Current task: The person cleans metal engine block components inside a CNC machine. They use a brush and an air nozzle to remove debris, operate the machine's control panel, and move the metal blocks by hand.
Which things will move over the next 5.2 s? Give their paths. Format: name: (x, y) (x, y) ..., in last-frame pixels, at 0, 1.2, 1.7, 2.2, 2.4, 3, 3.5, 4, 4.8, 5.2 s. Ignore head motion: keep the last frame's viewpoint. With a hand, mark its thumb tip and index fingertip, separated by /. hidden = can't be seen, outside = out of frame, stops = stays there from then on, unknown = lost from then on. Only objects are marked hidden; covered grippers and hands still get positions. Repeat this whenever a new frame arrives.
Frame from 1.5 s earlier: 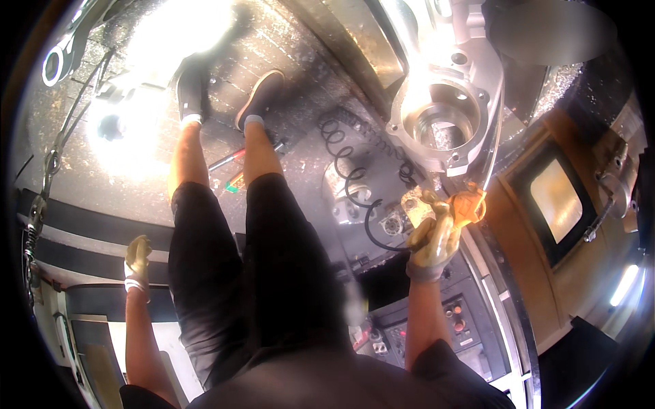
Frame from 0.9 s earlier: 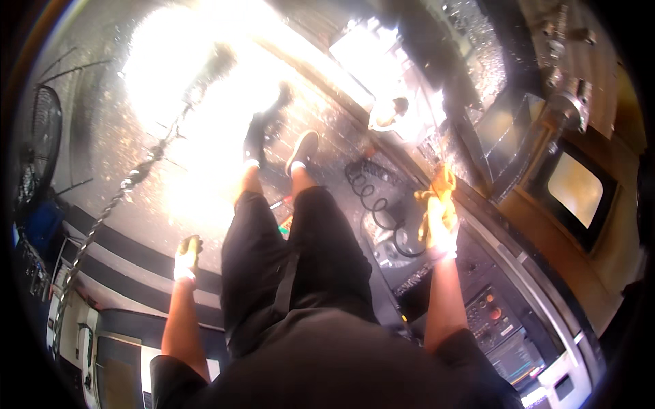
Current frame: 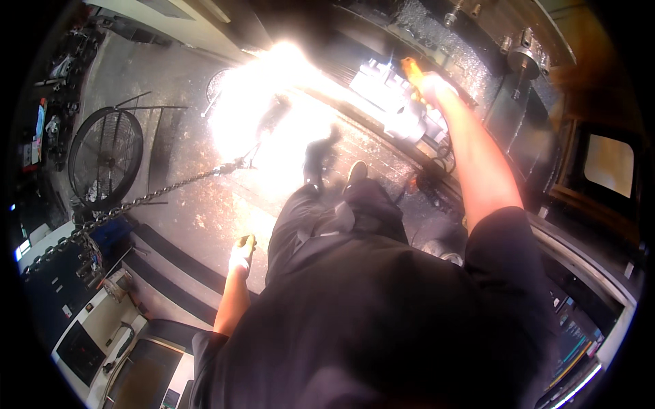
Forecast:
orange air blow gun: (412, 72) (439, 186) (428, 182) (467, 182) (473, 152) (447, 96) (421, 124) (398, 134) (392, 161) (418, 158)
left hand: (252, 237)/(253, 238) (232, 196)/(231, 198) (225, 199)/(223, 202) (247, 210)/(243, 210) (251, 217)/(248, 217) (240, 265)/(239, 267) (231, 239)/(234, 239) (221, 252)/(225, 252) (220, 242)/(223, 242) (222, 238)/(225, 237)
right hand: (409, 75)/(414, 91) (434, 185)/(426, 192) (426, 183)/(417, 185) (462, 185)/(455, 192) (467, 156)/(462, 164) (440, 92)/(445, 113) (417, 137)/(429, 130) (391, 151)/(403, 147) (381, 176)/(392, 158) (405, 172)/(426, 168)

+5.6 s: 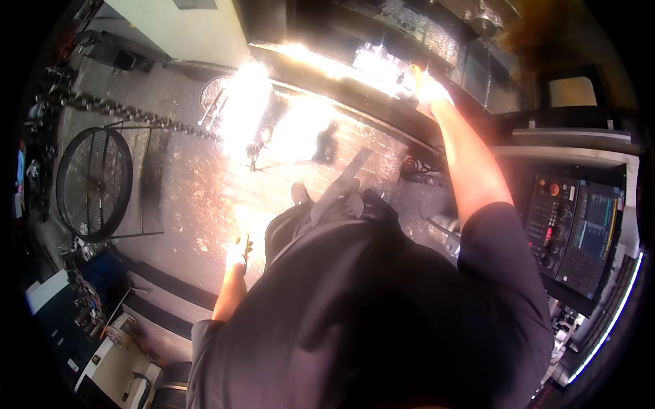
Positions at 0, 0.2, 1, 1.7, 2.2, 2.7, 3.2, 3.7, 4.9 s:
orange air blow gun: (418, 75) (417, 83) (527, 141) (534, 132) stops
cast metal engine housing: (386, 70) (386, 70) (386, 70) (391, 79) (390, 80) (393, 72) (427, 92) (442, 170) (411, 183)
left hand: (247, 234)/(247, 237) (252, 233)/(251, 238) (319, 143)/(311, 146) (387, 86)/(378, 86) (397, 87)/(394, 92) (381, 57)/(386, 59) (454, 63)/(443, 77) (467, 140)/(450, 147) (277, 150)/(268, 160)
right hand: (415, 74)/(418, 72) (418, 85)/(417, 79) (513, 139)/(514, 132) (509, 140)/(504, 148) (429, 225)/(421, 231) (433, 203)/(424, 207) (453, 134)/(444, 131) (450, 207)/(441, 201) (418, 206)/(424, 210)

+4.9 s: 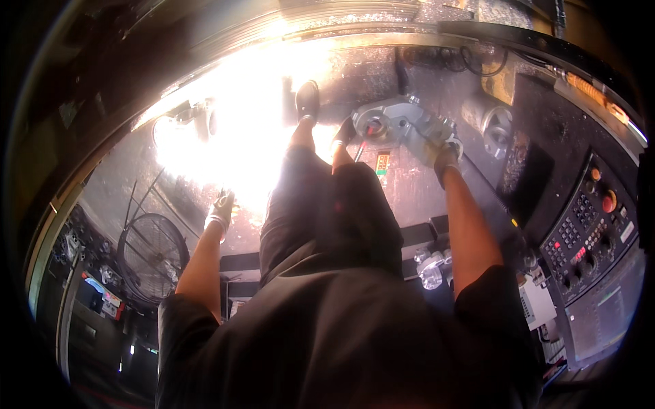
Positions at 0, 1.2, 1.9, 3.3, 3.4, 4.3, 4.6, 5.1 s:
orange air blow gun: (604, 104) (604, 104) (604, 104) (604, 104) (589, 85) (434, 366) (555, 326) (523, 334)
cast metal engine housing: (402, 123) (396, 90) (385, 80) (387, 99) stops
left hand: (232, 193)/(235, 197) (226, 219)/(228, 224) (251, 208)/(255, 213) (255, 229)/(261, 234) (255, 227)/(262, 231) (493, 257)/(475, 202) (390, 254)/(374, 197) (243, 238)/(238, 233)
right hand: (422, 145)/(433, 143) (411, 101)/(411, 101) (408, 98)/(411, 96) (502, 31)/(500, 31) (535, 34)/(520, 30) (448, 226)/(455, 204) (530, 169)/(509, 154) (503, 108)/(472, 101)

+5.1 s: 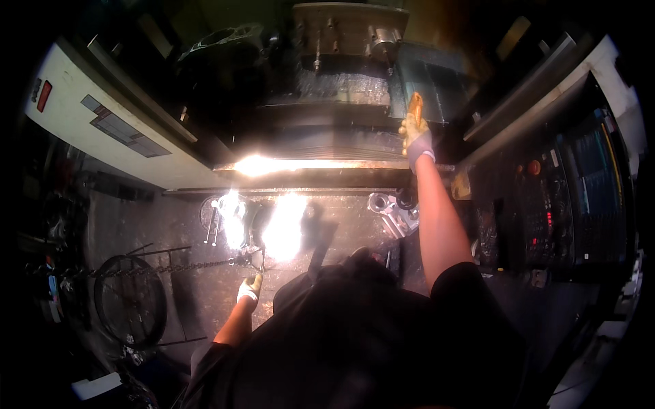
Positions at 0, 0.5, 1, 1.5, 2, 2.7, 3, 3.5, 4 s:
orange air blow gun: (416, 107) (410, 130) (358, 107) (349, 99) (358, 91) (352, 218) (341, 229) (342, 238) hidden
left hand: (261, 275)/(254, 279) (243, 293)/(240, 295) (244, 286)/(242, 288) (251, 296)/(248, 299) (254, 288)/(251, 291) (250, 286)/(245, 286) (245, 313)/(240, 314) (247, 308)/(240, 310) (244, 325)/(240, 328)
right hand: (410, 115)/(406, 123) (404, 133)/(400, 139) (355, 117)/(356, 126) (343, 112)/(344, 121) (356, 100)/(356, 108) (357, 223)/(361, 231) (341, 241)/(342, 245) (337, 247)/(338, 249) (333, 240)/(333, 242)

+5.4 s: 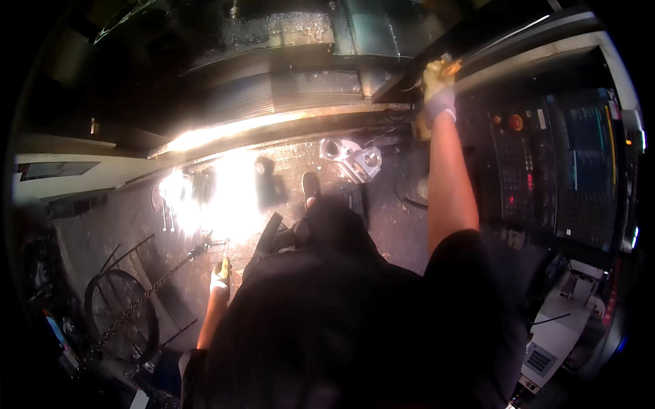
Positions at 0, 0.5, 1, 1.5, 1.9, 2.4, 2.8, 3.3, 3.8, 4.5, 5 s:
orange air blow gun: (448, 70) (431, 33) stops
cast metal engine housing with oval opening: (227, 194) (227, 194) (227, 194) (224, 199) (232, 181) (237, 175) (231, 122) (241, 78) (258, 40) (269, 8) (274, 3)
left hand: (226, 259)/(229, 262) (252, 259)/(242, 261) (252, 232)/(245, 232) (244, 228)/(239, 229) (236, 203)/(233, 206) (219, 166)/(206, 167) (145, 141)/(153, 144) (165, 84)/(184, 87) (189, 33)/(210, 43) outside/(228, 6) outside
right hand: (422, 71)/(433, 61) (393, 116)/(392, 122) (409, 216)/(411, 220) (396, 233)/(396, 237) (392, 228)/(391, 233) (318, 172)/(314, 180) (333, 80)/(315, 87) (352, 37)/(342, 44) (360, 19)/(355, 26) outside outside

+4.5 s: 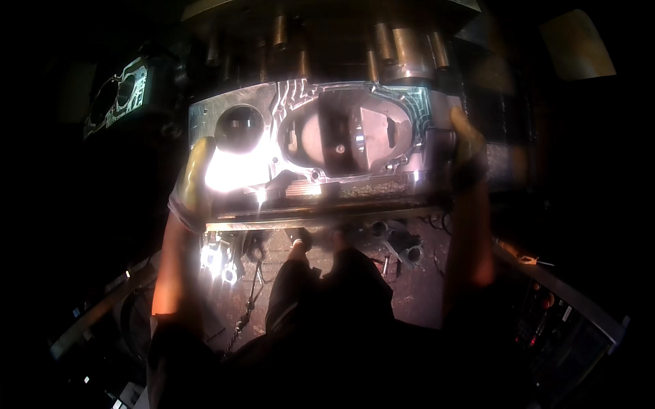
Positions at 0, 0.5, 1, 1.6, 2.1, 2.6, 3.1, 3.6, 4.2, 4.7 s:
cast metal engine housing with oval opening: (322, 135) (329, 111) (326, 103) (321, 103) (318, 106) (331, 106) (327, 109) (330, 109) (320, 109) (315, 112)
left hand: (230, 161)/(253, 148) (227, 128)/(252, 118) (222, 99)/(246, 95) (213, 102)/(241, 100) (206, 102)/(239, 104) (230, 108)/(255, 104) (251, 101)/(273, 101) (265, 159)/(263, 122) (259, 148)/(245, 111) (251, 138)/(228, 107)
right hand: (464, 122)/(453, 111) (463, 102)/(446, 97) (460, 97)/(446, 95) (463, 96)/(445, 92) (462, 103)/(443, 101) (458, 117)/(453, 103) (458, 119)/(454, 108) (451, 121)/(457, 104) (460, 113)/(457, 99) (450, 112)/(456, 103)

